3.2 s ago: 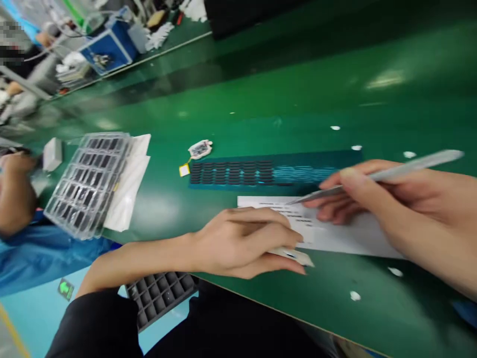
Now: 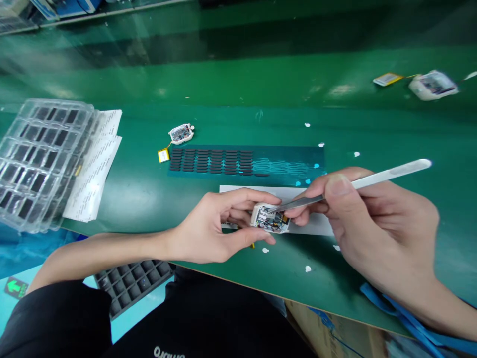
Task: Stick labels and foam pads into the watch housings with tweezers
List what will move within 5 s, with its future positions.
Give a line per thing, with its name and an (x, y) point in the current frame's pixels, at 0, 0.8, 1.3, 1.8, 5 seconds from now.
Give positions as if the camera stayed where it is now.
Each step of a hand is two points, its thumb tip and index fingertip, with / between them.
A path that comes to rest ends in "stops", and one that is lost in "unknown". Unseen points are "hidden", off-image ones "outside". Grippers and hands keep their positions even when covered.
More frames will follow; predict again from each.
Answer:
white watch housing with battery: (271, 218) (271, 220) (271, 219) (265, 209) (238, 177)
left hand: (275, 239)/(281, 207) (277, 239)/(282, 204) (275, 239)/(280, 204) (259, 213)/(268, 203) (251, 180)/(239, 162)

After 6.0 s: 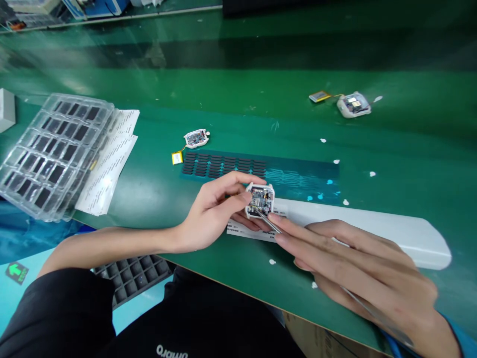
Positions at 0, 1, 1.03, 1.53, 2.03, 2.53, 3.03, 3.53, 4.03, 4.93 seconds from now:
metal tweezers: (328, 276) (376, 272) (372, 271) (365, 265) outside (363, 266) (336, 254) (342, 231) (356, 267) (354, 263)
white watch housing with battery: (260, 200) (205, 83) (202, 81) (186, 83) stops
white watch housing with battery: (354, 104) (354, 104) (354, 104) (352, 97) (326, 149) (289, 224) (278, 220) (276, 213) (288, 232) (281, 224)
left hand: (259, 192)/(266, 188) (205, 95)/(204, 82) (202, 91)/(203, 78) (329, 101)/(335, 94) (311, 143)/(315, 138) (291, 215)/(307, 208) (285, 208)/(303, 209) (282, 207)/(297, 210) (311, 231)/(316, 230) (297, 224)/(283, 216)
right hand: (305, 248)/(279, 236) (345, 232)/(329, 228) (343, 234)/(326, 229) (338, 245)/(326, 231) (418, 242)/(401, 229) (315, 219)/(308, 228) (310, 218)/(289, 207) (313, 211)/(296, 212) (323, 226)/(304, 210) (330, 230)/(310, 206)

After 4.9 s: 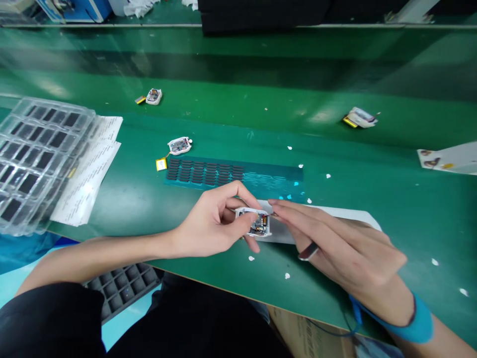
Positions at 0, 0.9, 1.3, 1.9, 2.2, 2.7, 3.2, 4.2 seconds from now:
metal tweezers: (309, 251) (303, 244) (300, 229) (335, 212) (315, 203) (311, 201) (322, 193) (333, 202)
white watch housing with battery: (253, 222) (256, 227) (258, 228) (252, 229) (251, 226) (248, 224) (247, 222) (264, 223)
left hand: (265, 221)/(255, 215) (255, 225)/(243, 228) (261, 233)/(248, 235) (262, 233)/(261, 229) (258, 230)/(260, 226) (259, 229)/(259, 227) (259, 227)/(257, 225) (265, 234)/(283, 212)
right hand: (293, 224)/(274, 205) (275, 223)/(261, 215) (262, 221)/(263, 224) (332, 180)/(305, 221) (303, 181)/(291, 219) (301, 181)/(287, 215) (295, 190)/(298, 214) (311, 195)/(293, 211)

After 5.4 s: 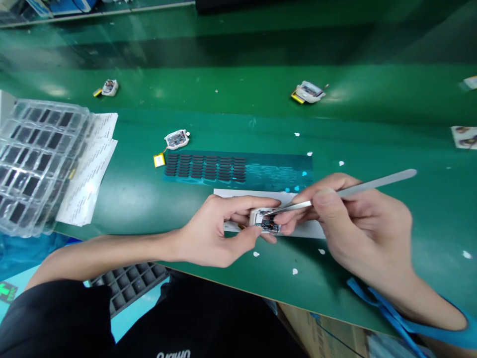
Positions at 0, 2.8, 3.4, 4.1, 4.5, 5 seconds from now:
metal tweezers: (339, 193) hidden hidden (275, 248) (274, 248) (287, 239)
white watch housing with battery: (266, 221) (154, 111) (229, 170) (223, 175) (223, 177) (230, 176)
left hand: (266, 229)/(282, 206) (177, 132)/(187, 115) (232, 179)/(223, 178) (234, 180)/(211, 188) (235, 180)/(212, 190) (244, 181)/(230, 171)

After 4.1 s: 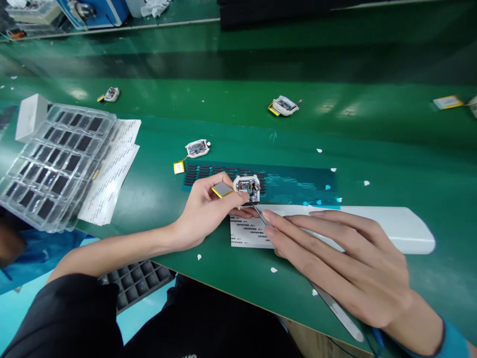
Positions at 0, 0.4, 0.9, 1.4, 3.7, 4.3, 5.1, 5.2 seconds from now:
metal tweezers: (302, 268) (300, 268) (319, 262) (331, 277) hidden (334, 255) (327, 267) (326, 265)
white watch housing with battery: (247, 188) (247, 190) (255, 190) (207, 97) (155, 99) stops
white watch housing with battery: (285, 105) (285, 105) (285, 105) (285, 105) (266, 218) (280, 229) (276, 223) (277, 227)
left hand: (259, 195)/(234, 200) (261, 195)/(234, 202) (271, 197)/(253, 184) (216, 109)/(205, 101) (275, 223)/(281, 212) (284, 223)/(287, 223) (281, 216)/(279, 214) (282, 221)/(282, 219)
right hand: (292, 245)/(264, 233) (285, 242)/(261, 236) (298, 237)/(276, 221) (309, 249)/(283, 234) unknown

